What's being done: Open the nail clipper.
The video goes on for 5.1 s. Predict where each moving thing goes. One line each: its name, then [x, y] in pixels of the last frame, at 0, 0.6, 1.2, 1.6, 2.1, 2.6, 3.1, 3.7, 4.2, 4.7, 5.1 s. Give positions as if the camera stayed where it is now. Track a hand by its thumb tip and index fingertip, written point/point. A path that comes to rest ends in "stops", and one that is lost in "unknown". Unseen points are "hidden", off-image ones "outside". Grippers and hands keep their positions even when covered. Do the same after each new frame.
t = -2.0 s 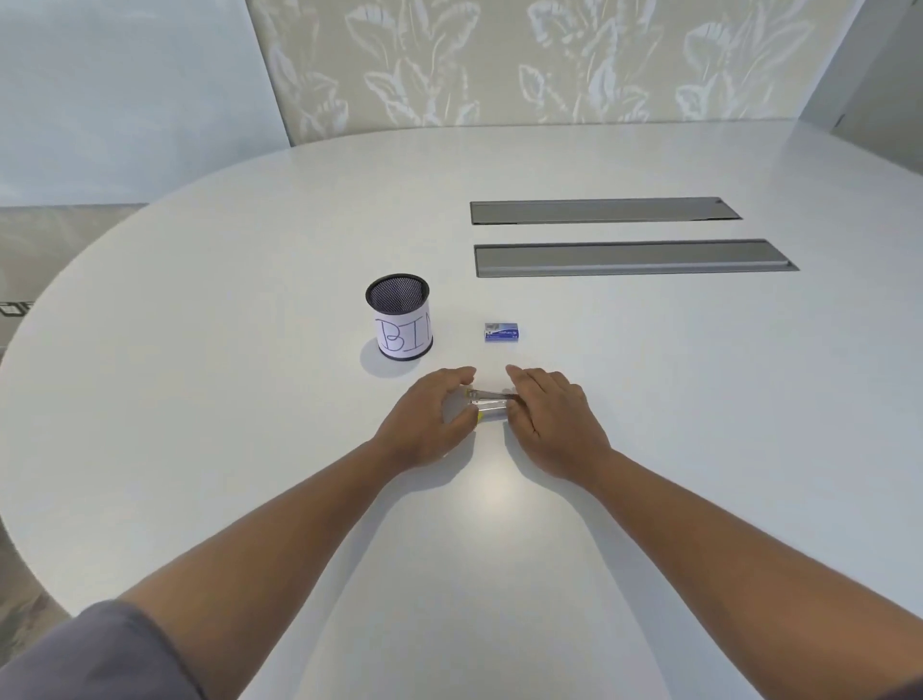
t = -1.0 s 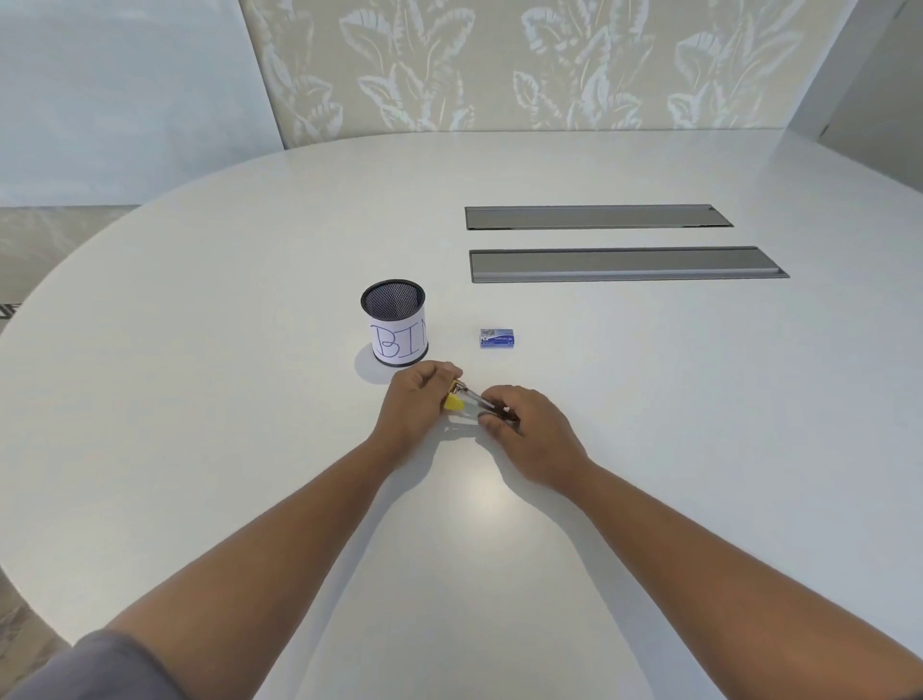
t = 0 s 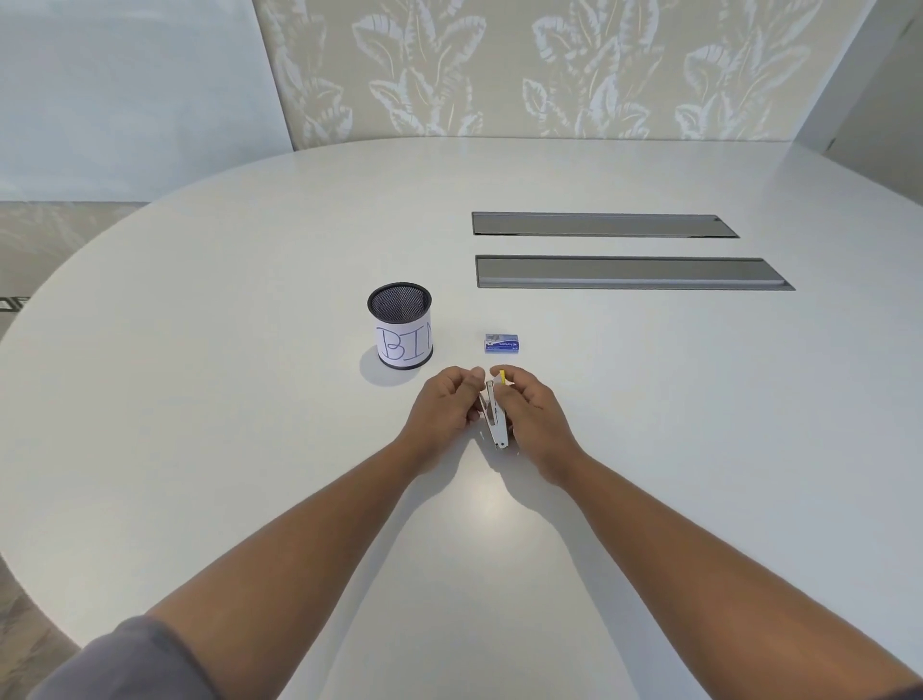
silver stapler-like clipper with yellow tips: [495, 413] [479, 398] stops
left hand: [481, 371]/[485, 394] [465, 377]/[482, 376] [462, 383]/[475, 390] [454, 377]/[454, 414] [455, 381]/[453, 416] [455, 381]/[453, 417] [456, 382]/[453, 417] [455, 382]/[453, 418] [454, 382]/[452, 418] [457, 383]/[456, 417] [460, 386]/[462, 419]
right hand: [497, 384]/[484, 380] [466, 400]/[466, 386] [468, 403]/[480, 379] [468, 400]/[486, 372] [470, 400]/[481, 378] [472, 401]/[482, 384] [472, 402]/[484, 376] [471, 401]/[483, 389] [471, 401]/[484, 376] [465, 401]/[487, 383] [463, 401]/[497, 404]

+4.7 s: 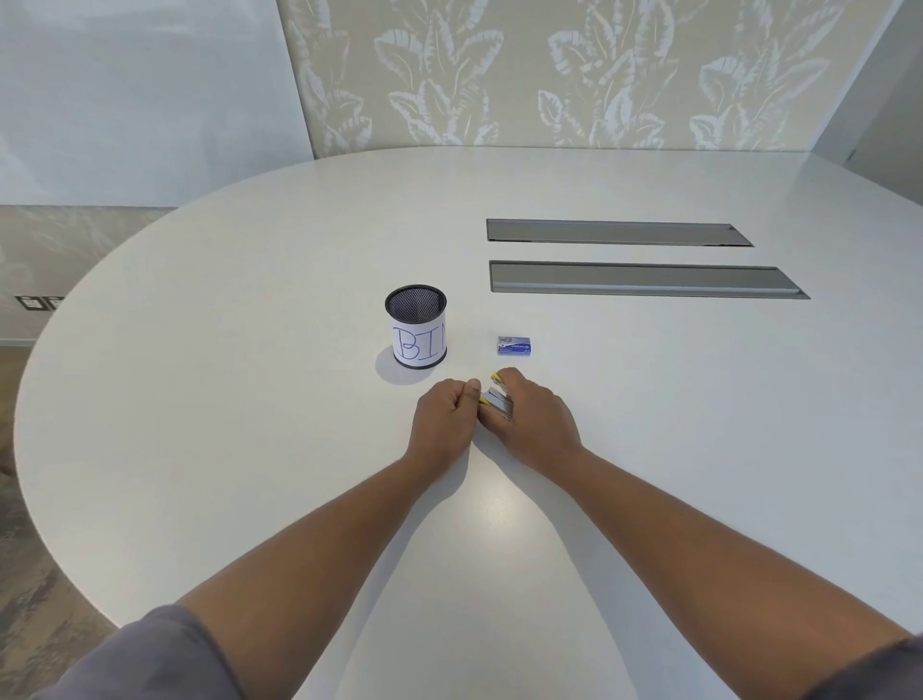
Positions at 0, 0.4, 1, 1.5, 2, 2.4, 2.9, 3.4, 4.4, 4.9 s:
left hand: [470, 382]/[468, 414] [473, 384]/[474, 416] [472, 384]/[471, 416] [472, 385]/[471, 417] [473, 384]/[469, 416] [472, 385]/[468, 418] [473, 384]/[468, 418] [473, 380]/[494, 412] [502, 406]/[503, 409] [509, 413]/[502, 407]
right hand: [478, 399]/[499, 382] [476, 399]/[509, 403] [474, 398]/[509, 407] [474, 401]/[501, 399] [476, 400]/[513, 409] [477, 401]/[513, 409] [475, 401]/[507, 407] [475, 393]/[510, 408] [514, 373]/[500, 368] [519, 382]/[506, 368]

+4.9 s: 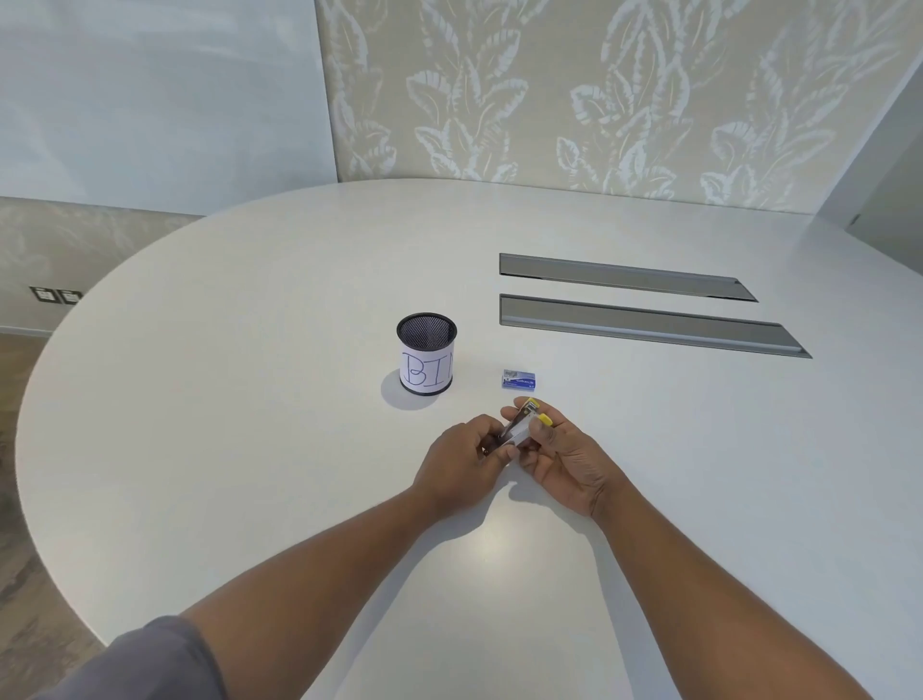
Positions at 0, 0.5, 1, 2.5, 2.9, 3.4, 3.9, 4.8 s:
silver stapler-like clipper with yellow tips: [516, 429] [517, 434] [517, 434] [507, 437] [498, 456] stops
left hand: [510, 448]/[504, 442] [514, 451]/[501, 462] [513, 448]/[494, 464] [496, 429]/[497, 439] [495, 411]/[497, 433] [503, 404]/[491, 439] [494, 404]/[491, 437] [490, 409]/[485, 443]
right hand: [523, 419]/[511, 403] [528, 423]/[514, 411] [527, 424]/[512, 412] [517, 417]/[515, 424] [507, 426]/[499, 435] [509, 420]/[500, 438] [513, 412]/[504, 435] [516, 416]/[513, 440]

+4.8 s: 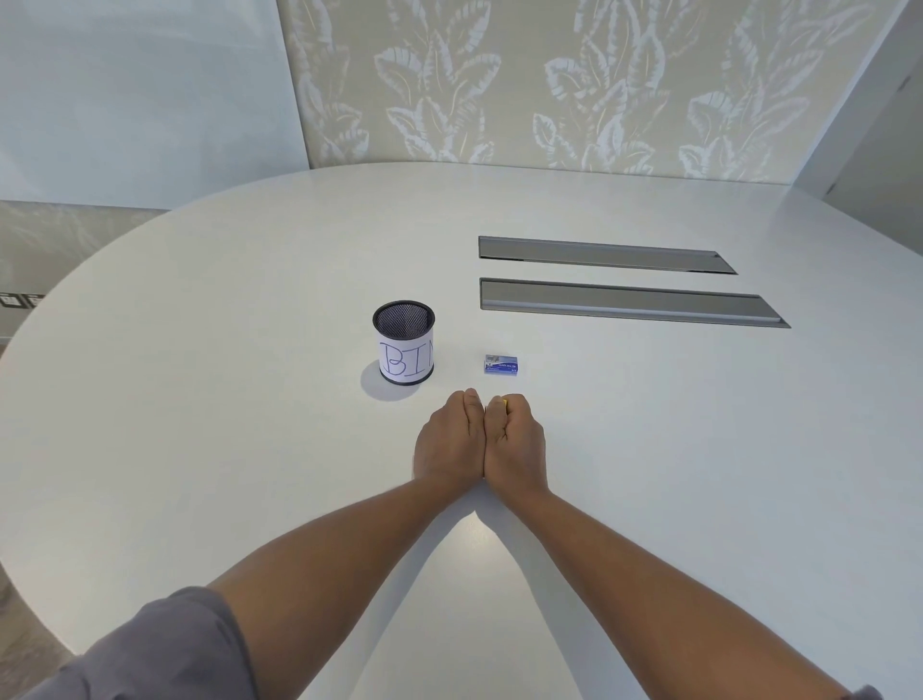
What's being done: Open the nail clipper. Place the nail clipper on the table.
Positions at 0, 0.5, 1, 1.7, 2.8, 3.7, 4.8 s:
silver stapler-like clipper with yellow tips: [486, 438] [484, 435] [484, 423] [477, 435] [483, 485] [486, 478] [477, 465]
left hand: [471, 396]/[468, 430] [453, 379]/[464, 414] [431, 390]/[449, 394] [459, 399]/[443, 374] [480, 411]/[483, 398] [483, 410]/[479, 399] [461, 411]/[477, 406]
right hand: [497, 401]/[496, 426] [516, 394]/[509, 411] [498, 428]/[516, 424] [495, 462]/[486, 433] [479, 416]/[485, 430] [472, 424]/[484, 432] [477, 426]/[476, 410]

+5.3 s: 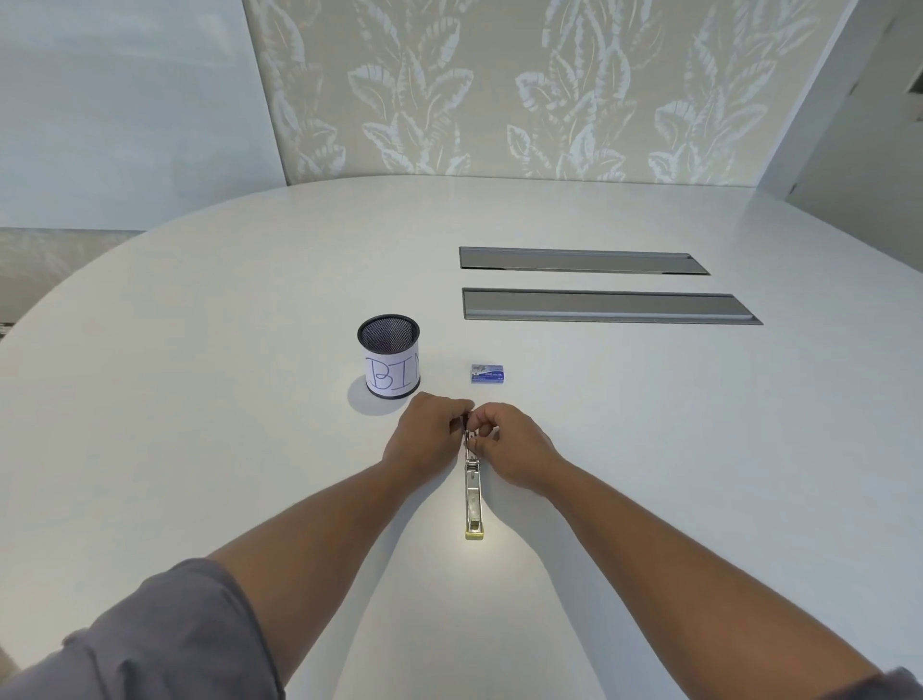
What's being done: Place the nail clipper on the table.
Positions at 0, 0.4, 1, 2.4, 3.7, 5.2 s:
left hand: [450, 427]/[455, 432] [451, 424]/[457, 430] [452, 424]/[452, 432] [449, 418]/[470, 406] stops
right hand: [470, 442]/[470, 436] [472, 446]/[474, 433] [475, 457]/[472, 439] [488, 424]/[473, 424] stops

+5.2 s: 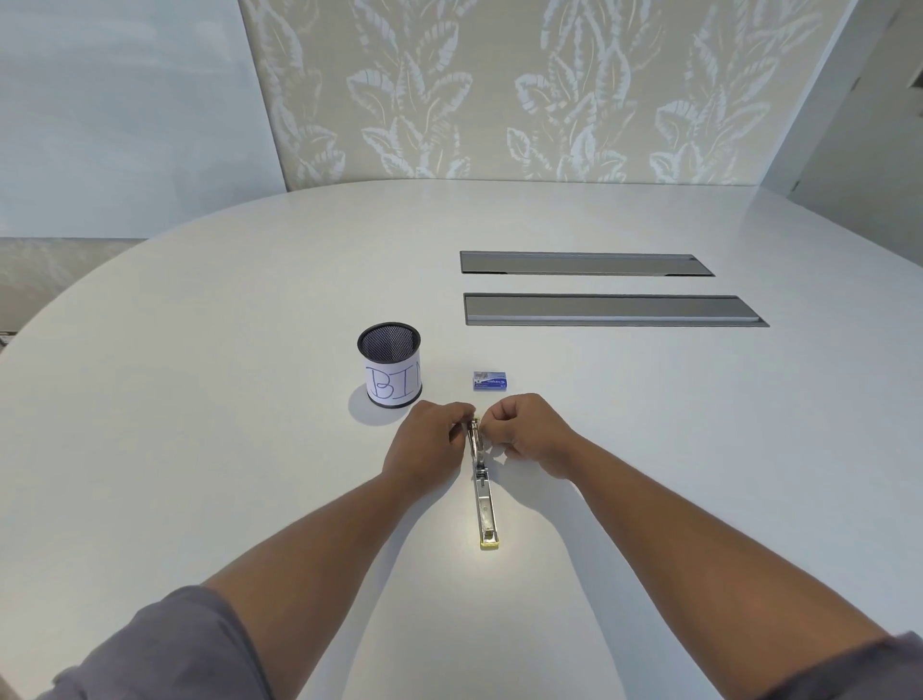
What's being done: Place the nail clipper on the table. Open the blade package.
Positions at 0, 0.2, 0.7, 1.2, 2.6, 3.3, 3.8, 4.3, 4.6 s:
left hand: [454, 428]/[473, 415] [454, 426]/[471, 407] [464, 417]/[471, 398] [483, 415]/[493, 404] [487, 389]/[481, 368] [493, 390]/[490, 376] [487, 391]/[486, 375] stops
right hand: [487, 436]/[485, 435] [488, 431]/[492, 428] [487, 417]/[489, 409] [488, 410]/[493, 405] [507, 401]/[507, 400] [508, 396]/[506, 376] [498, 391]/[497, 378] [506, 393]/[502, 385] [501, 383]/[502, 375]

